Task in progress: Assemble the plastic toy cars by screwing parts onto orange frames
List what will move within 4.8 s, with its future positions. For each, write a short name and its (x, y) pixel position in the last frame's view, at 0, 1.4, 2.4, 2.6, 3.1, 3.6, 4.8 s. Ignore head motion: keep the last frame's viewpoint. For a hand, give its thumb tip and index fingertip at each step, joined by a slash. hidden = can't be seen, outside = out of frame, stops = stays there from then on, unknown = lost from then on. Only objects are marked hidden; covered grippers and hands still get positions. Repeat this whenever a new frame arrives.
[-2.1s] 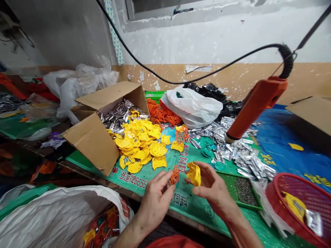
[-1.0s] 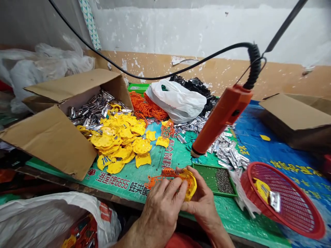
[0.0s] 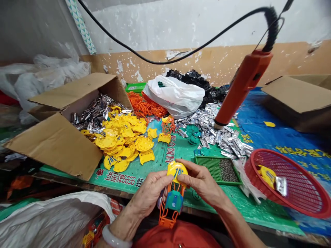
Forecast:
orange toy car frame: (172, 203) (180, 203) (180, 192) (180, 191) (177, 194) (172, 193) (157, 203)
yellow toy car hood: (177, 171) (183, 179) (183, 174) (183, 174) (180, 173) (175, 170) (159, 174)
orange electric screwdriver: (242, 88) (242, 88) (259, 133) (261, 133) (252, 108) (215, 99) (215, 99)
green screw tray: (218, 170) (218, 170) (218, 170) (218, 170) (218, 170) (210, 169) (199, 181)
left hand: (174, 175)/(181, 182) (185, 180)/(187, 188) (185, 174)/(187, 182) (187, 173)/(187, 182) (182, 173)/(183, 179) (177, 170)/(178, 173) (162, 174)/(162, 175)
right hand: (178, 178)/(173, 162) (218, 103)/(223, 85) (234, 150)/(239, 134) (231, 153)/(235, 140) (219, 132)/(225, 126) (233, 180)/(217, 159) (199, 160)/(202, 162)

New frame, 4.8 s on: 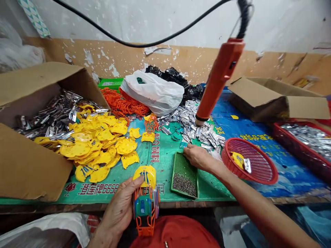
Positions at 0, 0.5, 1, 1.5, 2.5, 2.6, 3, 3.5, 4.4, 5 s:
orange toy car frame: (145, 208) (147, 201) (148, 203) (149, 206) (150, 210) (149, 212) (149, 205) (149, 204) (150, 203) (153, 206)
yellow toy car hood: (145, 176) (148, 171) (149, 173) (150, 174) (152, 176) (151, 178) (151, 173) (151, 173) (152, 173) (155, 175)
green screw tray: (185, 175) (188, 168) (187, 172) (189, 178) (184, 173) (194, 178) (179, 167) (188, 171) (179, 171) (180, 173)
left hand: (148, 176)/(149, 177) (149, 173)/(148, 167) (152, 175)/(150, 170) (150, 174)/(151, 170) (153, 179)/(152, 174) (153, 178)/(152, 174) (152, 176)/(151, 174) (154, 175)/(152, 172) (155, 176)/(154, 173) (158, 176)/(158, 175)
right hand: (183, 155)/(186, 156) (204, 162)/(202, 166) (208, 165)/(202, 162) (208, 168)/(202, 158) (209, 169)/(201, 160) (209, 169)/(201, 160) (206, 167)/(200, 159) (207, 171)/(202, 162) (203, 171)/(197, 162) (204, 172)/(199, 163)

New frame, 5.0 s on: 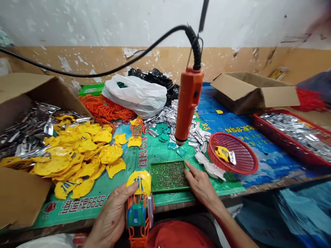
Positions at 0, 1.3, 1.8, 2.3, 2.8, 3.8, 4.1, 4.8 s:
orange toy car frame: (138, 216) (152, 217) (150, 218) (144, 219) (142, 218) (143, 216) (142, 218) (136, 221)
yellow toy car hood: (140, 183) (153, 180) (151, 181) (146, 181) (143, 182) (145, 182) (144, 182) (138, 184)
green screw tray: (170, 176) (181, 183) (178, 182) (178, 184) (185, 177) (178, 184) (177, 185) (184, 179)
left hand: (142, 184)/(144, 183) (154, 180)/(157, 181) (153, 183)/(155, 181) (151, 185)/(151, 185) (148, 183)/(150, 182) (146, 182)/(149, 181) (144, 182)/(146, 183) (142, 184)/(145, 184)
right hand: (192, 172)/(188, 163) (195, 173)/(190, 163) (198, 175)/(192, 166) (198, 177)/(191, 169) (198, 171)/(194, 161) (196, 171)/(192, 163) (194, 171)/(190, 163) (193, 169)/(191, 161)

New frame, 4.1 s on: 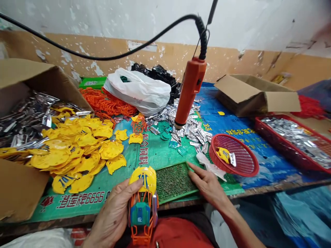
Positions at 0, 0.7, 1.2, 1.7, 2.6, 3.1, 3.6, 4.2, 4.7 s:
orange toy car frame: (141, 215) (135, 218) (141, 216) (140, 214) (135, 213) (133, 213) (135, 215) (132, 214) (146, 211)
yellow toy car hood: (144, 179) (137, 181) (143, 179) (141, 179) (137, 179) (135, 180) (136, 180) (135, 180) (150, 178)
green screw tray: (175, 183) (183, 176) (171, 177) (173, 173) (166, 171) (171, 172) (174, 176) (179, 175) (179, 176)
left hand: (144, 179)/(146, 180) (142, 181)/(144, 181) (143, 180)/(145, 180) (145, 181)/(147, 181) (140, 180)/(142, 180) (140, 180)/(141, 179) (140, 180)/(140, 178) (139, 180)/(141, 182) (148, 177)/(154, 180)

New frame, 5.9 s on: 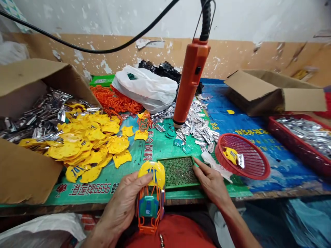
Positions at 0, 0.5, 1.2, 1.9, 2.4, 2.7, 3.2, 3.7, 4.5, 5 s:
orange toy car frame: (149, 207) (146, 202) (147, 208) (141, 202) (139, 204) (139, 204) (144, 203) (141, 203) (153, 203) (152, 208)
yellow toy car hood: (153, 174) (148, 172) (149, 176) (144, 170) (143, 172) (142, 171) (147, 173) (143, 174) (155, 174) (155, 178)
green screw tray: (180, 172) (185, 173) (183, 184) (174, 170) (178, 172) (177, 172) (188, 174) (181, 168) (179, 162) (175, 163)
left hand: (152, 175)/(154, 179) (152, 174)/(154, 178) (152, 175)/(152, 175) (148, 173)/(148, 171) (145, 174)/(145, 171) (145, 173)/(144, 171) (149, 175)/(149, 173) (145, 172)/(144, 167) (158, 173)/(160, 178) (158, 177)/(160, 182)
right hand: (200, 167)/(198, 160) (202, 169)/(198, 163) (198, 172)/(193, 167) (198, 169)/(194, 161) (194, 170)/(191, 162) (196, 170)/(194, 162) (198, 169)/(194, 164) (196, 166)/(191, 161) (198, 155)/(198, 150) (176, 105)/(180, 90)

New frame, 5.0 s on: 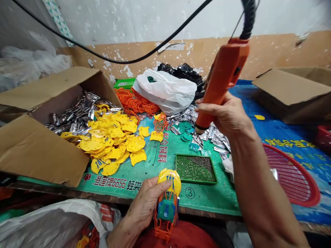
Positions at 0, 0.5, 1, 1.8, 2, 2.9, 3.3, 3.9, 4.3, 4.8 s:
orange electric screwdriver: (221, 84) (216, 123) (214, 126) (215, 128) (215, 128) (236, 123) (221, 146) (219, 148) (219, 148) (223, 151)
right hand: (198, 107)/(203, 91) (186, 140)/(188, 140) (184, 143)/(190, 140) (186, 145)/(191, 143) (186, 145)/(190, 144) (198, 142)/(206, 134) (190, 156)/(205, 123) (183, 160)/(198, 128) (182, 162)/(190, 147) (181, 168)/(185, 157)

